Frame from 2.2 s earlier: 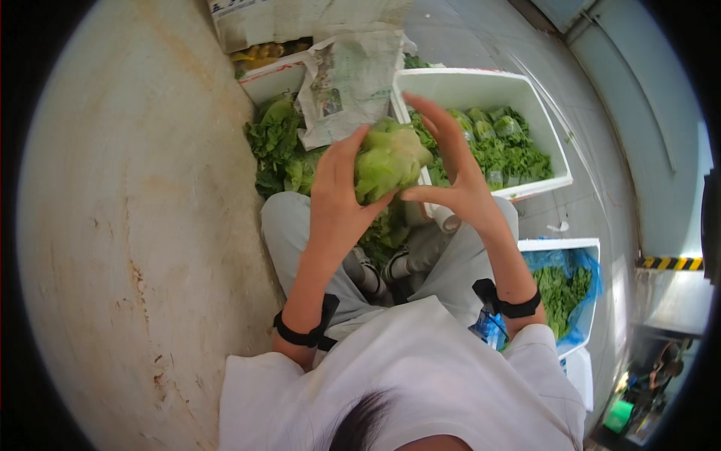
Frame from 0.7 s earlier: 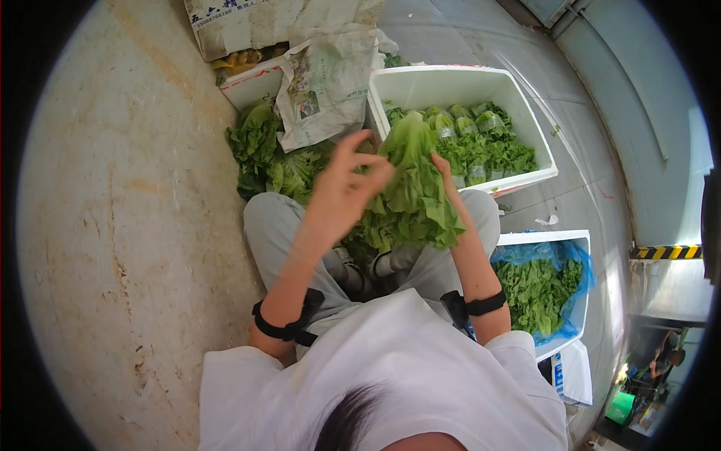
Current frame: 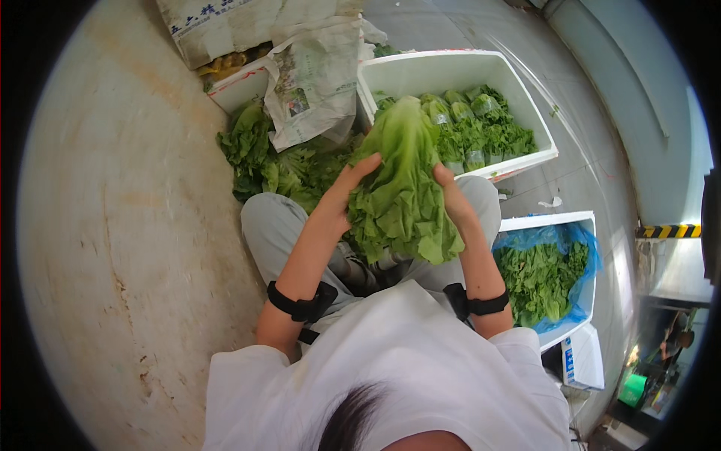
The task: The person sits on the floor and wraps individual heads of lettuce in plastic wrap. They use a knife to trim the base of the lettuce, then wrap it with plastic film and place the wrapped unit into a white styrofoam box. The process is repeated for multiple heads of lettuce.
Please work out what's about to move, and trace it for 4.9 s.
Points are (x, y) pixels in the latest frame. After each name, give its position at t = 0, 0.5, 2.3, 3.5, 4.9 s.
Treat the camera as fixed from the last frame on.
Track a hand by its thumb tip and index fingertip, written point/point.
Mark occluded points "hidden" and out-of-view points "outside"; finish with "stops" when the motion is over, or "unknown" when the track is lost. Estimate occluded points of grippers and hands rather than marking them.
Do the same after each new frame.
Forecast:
head of green lettuce: (403, 180) (392, 192) (363, 191) (384, 191) (370, 180)
curved knife with wooden handle: hidden hidden (413, 109) (435, 129) (414, 103)
left hand: (372, 154)/(387, 146) (371, 164)/(375, 153) (320, 165)/(340, 158) unknown
right hand: (430, 160)/(402, 149) (545, 203)/(534, 201) (389, 165)/(402, 130) (417, 160)/(414, 156) (385, 160)/(410, 135)

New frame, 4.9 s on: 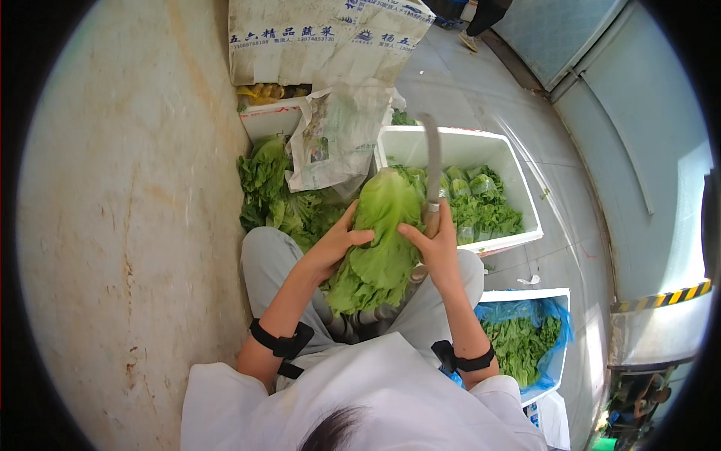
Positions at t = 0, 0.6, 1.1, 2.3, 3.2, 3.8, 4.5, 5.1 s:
head of green lettuce: (381, 239) (362, 246) (368, 237) (341, 238) (313, 222) (335, 263) (346, 267) (394, 269)
curved knife with wooden handle: (433, 180) (419, 192) (422, 214) (369, 214) (397, 187) (352, 225) (388, 180) (490, 310)
left hand: (373, 231)/(369, 206) (372, 248)/(357, 209) (375, 253)/(354, 212) (356, 246)/(321, 209) (324, 238)/(281, 198) (334, 281)/(323, 217) (344, 292)/(334, 228) (394, 281)/(386, 232)
right hand: (400, 225)/(423, 207) (387, 237)/(401, 225) (436, 241)/(447, 228) (396, 238)/(411, 234) (389, 200)/(405, 206) (399, 228)/(407, 215) (390, 198)/(402, 194) (479, 319)/(485, 326)

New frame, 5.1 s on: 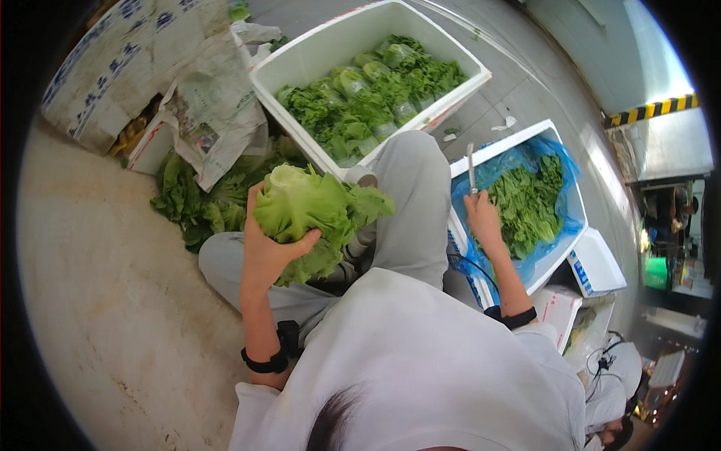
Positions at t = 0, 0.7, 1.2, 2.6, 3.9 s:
head of green lettuce: (310, 216) (288, 210) (247, 223) (306, 237) (295, 244)
curved knife with wooden handle: (472, 180) (454, 203) stops
small roll of clear plastic film: (362, 178) (362, 178) (362, 178) (279, 169) (277, 175)
left hand: (318, 229)/(279, 182) (287, 205)/(244, 179) (240, 213)/(208, 202) (300, 264)/(264, 183) (283, 269)/(255, 186)
right hand: (464, 196)/(475, 199) (441, 186)/(445, 200) (271, 440)/(301, 416) (301, 184)/(296, 174) (292, 181)/(286, 154)

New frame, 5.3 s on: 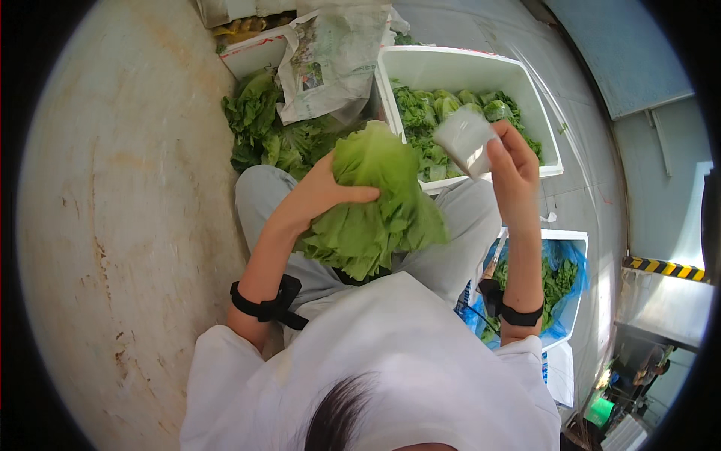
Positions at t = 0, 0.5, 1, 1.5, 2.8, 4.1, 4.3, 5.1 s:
head of green lettuce: (375, 201) (378, 218) (380, 210) (377, 204) (376, 209) (398, 212) (398, 223) (379, 208)
small roll of clear plastic film: (466, 141) (420, 190) (418, 188) (426, 182) (413, 189) (428, 137) (435, 134) (418, 188)
left hand: (379, 196)/(374, 150) (391, 205)/(379, 172) (393, 188)/(367, 164) (386, 180)/(367, 162) (386, 178)/(362, 162) (386, 245)/(402, 153) (380, 254)/(407, 165) (377, 166)/(366, 158)
right hand: (479, 141)/(468, 140) (406, 181)/(422, 182) (406, 180)/(421, 178) (413, 173)/(426, 172) (402, 179)/(415, 180) (433, 165)/(438, 145) (438, 160)/(446, 140) (407, 182)/(420, 172)

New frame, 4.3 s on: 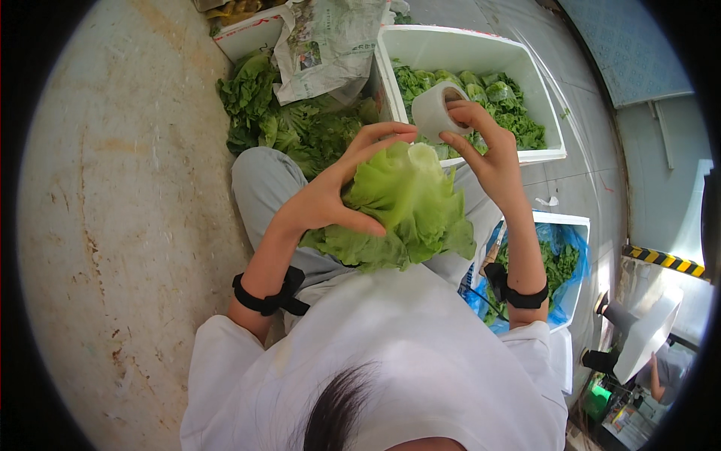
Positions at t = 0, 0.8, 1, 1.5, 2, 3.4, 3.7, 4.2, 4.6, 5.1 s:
head of green lettuce: (403, 203) (381, 188) (383, 189) (377, 185) (372, 194) (403, 234) (372, 208) (370, 193) (396, 218) (413, 225)
small roll of clear plastic film: (442, 112) (424, 167) (420, 166) (420, 166) (428, 191) (402, 160) (381, 158) (452, 188) (433, 175) (412, 162)
left hand: (384, 236)/(413, 142) (380, 145)/(367, 137) (392, 157)/(370, 142) (390, 160)/(362, 137) (389, 166)/(366, 144) (425, 212)/(418, 196) (389, 165)/(387, 154) (376, 159)/(380, 155) (407, 210)/(408, 175) (429, 213)/(427, 187)
right hand: (444, 138)/(452, 118) (413, 160)/(426, 150) (408, 158)/(423, 155) (406, 157)/(427, 152) (423, 197)/(437, 189) (395, 152)/(401, 156) (373, 153)/(382, 156) (433, 189)/(442, 184) (461, 210)/(444, 185) (407, 153)/(415, 150)

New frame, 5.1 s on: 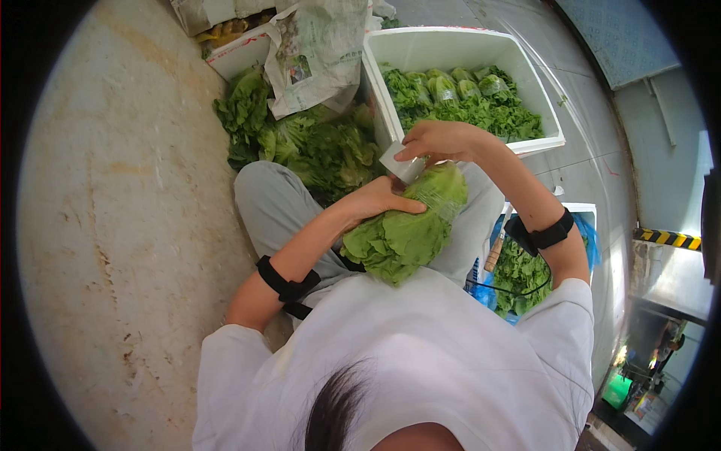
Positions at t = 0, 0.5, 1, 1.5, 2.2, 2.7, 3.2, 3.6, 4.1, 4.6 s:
head of green lettuce: (410, 224) (353, 175) (392, 220) (400, 216) (379, 174) (384, 154) (358, 208) (382, 216) (345, 172) (342, 147)
small roll of clear plastic film: (403, 162) (409, 164) (398, 155) (389, 149) (444, 147) (441, 128) (449, 161) hidden hidden hidden
left hand: (424, 211)/(422, 187) (352, 153)/(358, 147) (398, 222)/(403, 181) (414, 203)/(411, 167) (378, 188)/(380, 129) (390, 187)/(375, 132) (323, 175)/(380, 141) (312, 171)/(389, 136) (289, 127)/(331, 107) (289, 107)/(319, 96)
right hand: (397, 154)/(407, 150) (402, 176)/(407, 166) (445, 188)/(435, 179) (383, 145)/(393, 137) (430, 166)/(453, 142) (428, 162)/(440, 125) (445, 128)/(442, 114) (405, 152)/(395, 130) (347, 179)/(334, 161) (339, 173)/(330, 148)

